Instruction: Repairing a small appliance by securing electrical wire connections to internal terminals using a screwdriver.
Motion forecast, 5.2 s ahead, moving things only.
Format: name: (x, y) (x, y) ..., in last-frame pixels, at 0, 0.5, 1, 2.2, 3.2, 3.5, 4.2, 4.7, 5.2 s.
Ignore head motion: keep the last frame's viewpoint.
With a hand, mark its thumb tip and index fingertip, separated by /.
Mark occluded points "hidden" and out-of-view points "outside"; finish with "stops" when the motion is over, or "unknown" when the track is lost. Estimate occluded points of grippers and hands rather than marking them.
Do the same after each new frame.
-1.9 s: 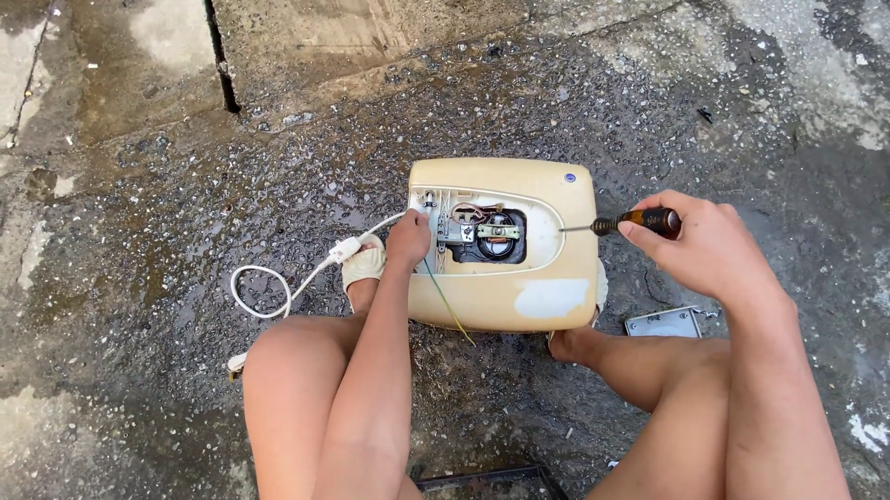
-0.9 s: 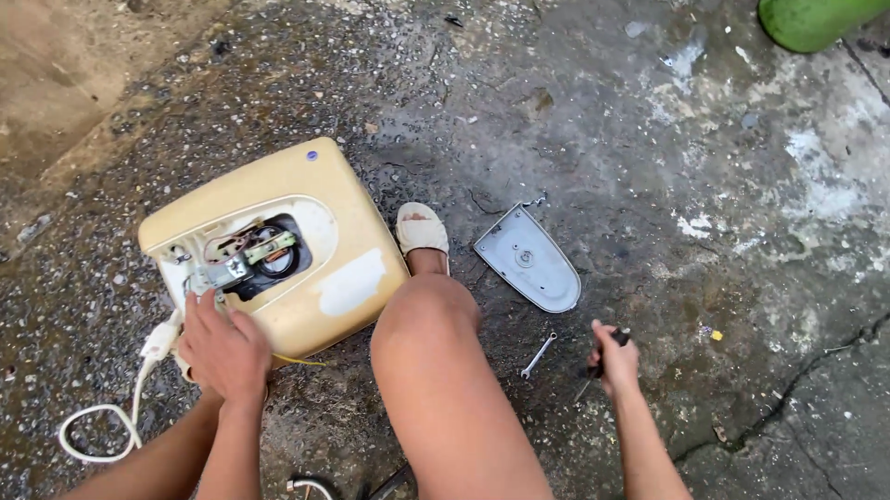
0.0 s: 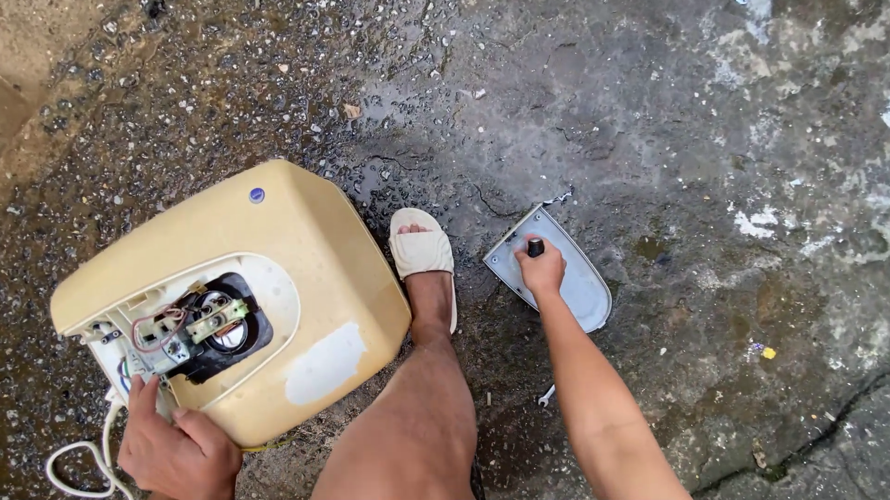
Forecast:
black-handled screwdriver: (535, 250) (524, 239) (538, 245) (512, 250) (466, 202) (115, 338) (204, 298) (107, 375) (83, 359)
small metal screw: hidden hidden hidden hidden hidden (75, 350) (145, 341) (53, 390) (42, 390)
left hand: (183, 416)/(146, 384) (186, 409)/(154, 379) (185, 399)/(152, 369) (192, 397)/(156, 366) (206, 365)/(165, 347) (3, 429)/(43, 355) (115, 384)/(133, 349) (33, 409)/(57, 388) (81, 348)/(110, 325)
right hand: (520, 253)/(527, 240) (516, 245)/(520, 238) (523, 249)/(526, 244) (514, 252)/(516, 250) (426, 185)/(430, 176) (80, 369)/(75, 355) (190, 339)/(186, 315) (83, 396)/(68, 377) (66, 383)/(40, 379)

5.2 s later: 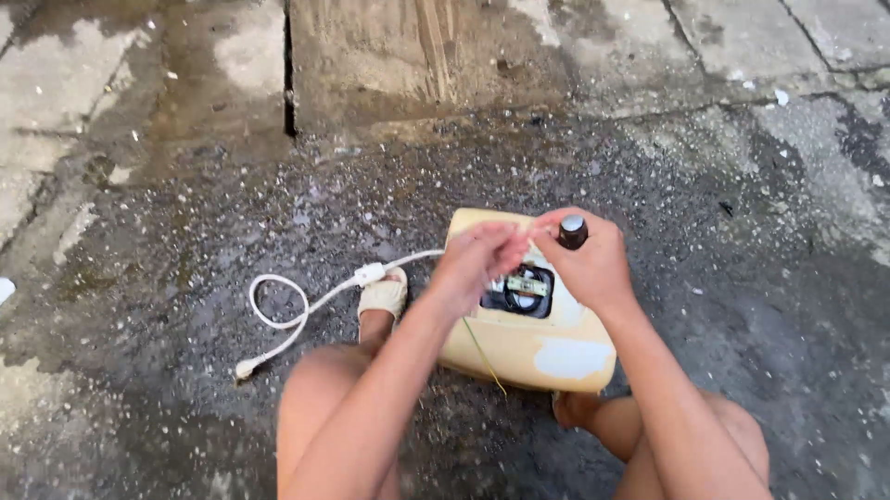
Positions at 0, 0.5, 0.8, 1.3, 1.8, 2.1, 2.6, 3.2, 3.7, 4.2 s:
black-handled screwdriver: (572, 235) (629, 241) (618, 233) (626, 223) (637, 228) (641, 230) (646, 230) (648, 229) (645, 229) (597, 263)
small metal screw: (530, 233) hidden hidden hidden hidden hidden hidden hidden hidden (553, 264)
left hand: (510, 229)/(514, 229) (479, 288)/(481, 286) (489, 305)/(479, 305) (482, 303)/(475, 305) (482, 305)/(478, 306) (479, 304)/(475, 304) (474, 303)/(463, 300) (475, 302)/(461, 298) (457, 294)/(449, 288) (541, 271)/(541, 264)
right hand: (541, 238)/(541, 229) (588, 247)/(596, 238) (582, 236)/(588, 230) (586, 225)/(595, 221) (597, 229)/(607, 225) (603, 232)/(610, 227) (611, 231)/(620, 230) (616, 231)/(622, 231) (615, 233)/(620, 232) (576, 271)/(564, 253)

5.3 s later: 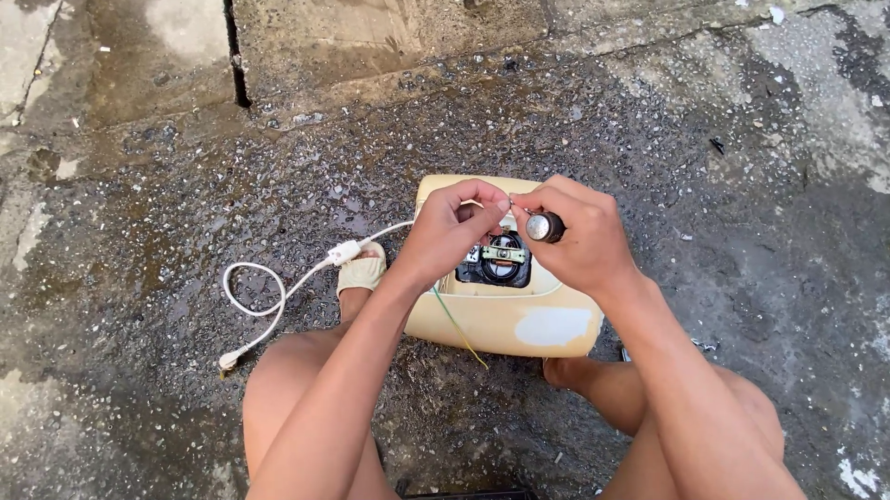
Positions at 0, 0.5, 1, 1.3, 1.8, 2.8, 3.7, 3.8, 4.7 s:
black-handled screwdriver: (548, 229) (558, 226) (641, 252) (660, 248) (589, 234) (578, 224) (580, 225) (585, 223) (578, 225)
green and yellow ground wire: (456, 324) (456, 324) (444, 300) (445, 278) (431, 251) (435, 257) (431, 248) (430, 244) (425, 241)
small metal screw: (509, 203) (507, 219) (582, 242) (602, 240) (546, 239) (531, 235) (528, 247) (519, 245) (512, 238)
left hand: (504, 212)/(509, 207) (498, 224)/(502, 224) (486, 352)/(494, 353) (529, 304)/(531, 307) (526, 253)/(531, 246) (529, 251)/(533, 238) (523, 239)/(524, 228) (516, 233)/(518, 223) (510, 238)/(510, 229)
right hand: (520, 207)/(514, 207) (517, 227)/(512, 219) (589, 256)/(593, 246) (609, 253)/(614, 244) (563, 250)/(558, 243) (546, 241)/(547, 226) (544, 251)/(548, 239) (548, 249)/(553, 238) (547, 236)/(538, 223)

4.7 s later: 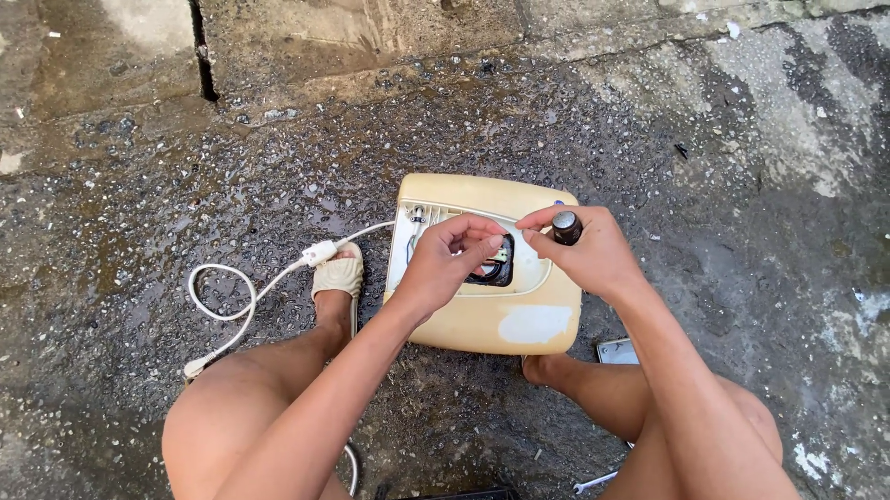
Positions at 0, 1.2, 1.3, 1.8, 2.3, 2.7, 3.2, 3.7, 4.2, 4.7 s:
black-handled screwdriver: (567, 231) (555, 267) (553, 267) (559, 263) (559, 259) (555, 240) (532, 238) (523, 254) (521, 253) (524, 241)
green and yellow ground wire: (414, 246) (420, 248) (421, 249) (422, 252) (423, 252) (433, 279) (428, 288) (423, 287) (423, 286) (465, 290)
left hand: (501, 243)/(500, 234) (503, 233)/(502, 219) (504, 234)/(506, 219) (503, 232)/(506, 221) (507, 235)/(510, 220) (511, 243)/(516, 235) (504, 247)/(504, 246) (497, 255)/(504, 253) (498, 253)/(505, 252) (496, 251)/(498, 247)
right hand: (537, 241)/(528, 229) (519, 231)/(520, 225) (518, 232)/(519, 226) (524, 234)/(523, 228) (523, 242)/(523, 234) (531, 248)/(527, 240) (517, 251)/(517, 242) (509, 263)/(512, 248) (510, 262)/(514, 252) (514, 254)/(511, 252)

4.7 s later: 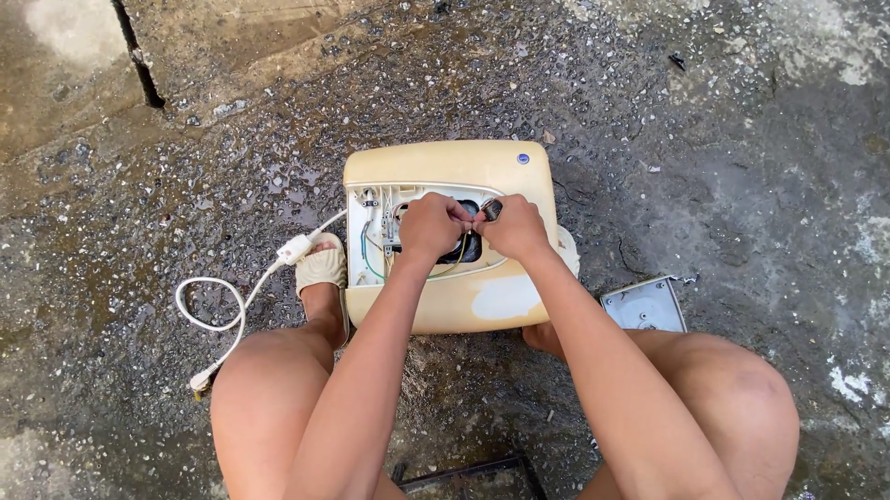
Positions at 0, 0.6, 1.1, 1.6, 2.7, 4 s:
black-handled screwdriver: (492, 211) (490, 211) (524, 235) (530, 192) (503, 202) (478, 209)
green and yellow ground wire: (437, 274) (444, 272) (401, 284) stops
right hand: (483, 227)/(481, 225) (478, 226)/(486, 226) (492, 217)/(495, 221) (539, 181)/(534, 173) (513, 201)/(511, 184) (481, 199)/(483, 182)

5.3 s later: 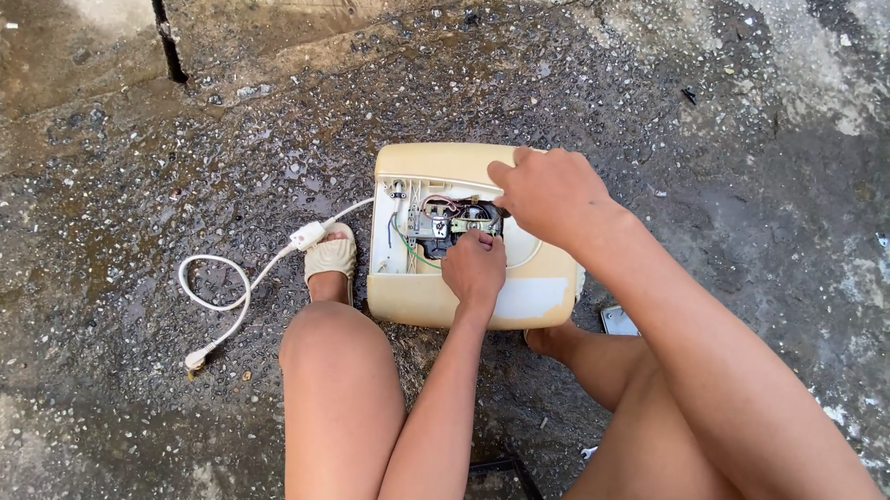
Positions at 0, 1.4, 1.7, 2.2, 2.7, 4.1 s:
right hand: (506, 196)/(511, 178) (502, 198)/(519, 171) (500, 190)/(531, 178) (506, 207)/(519, 179) (498, 212)/(515, 199) (478, 199)/(526, 190)

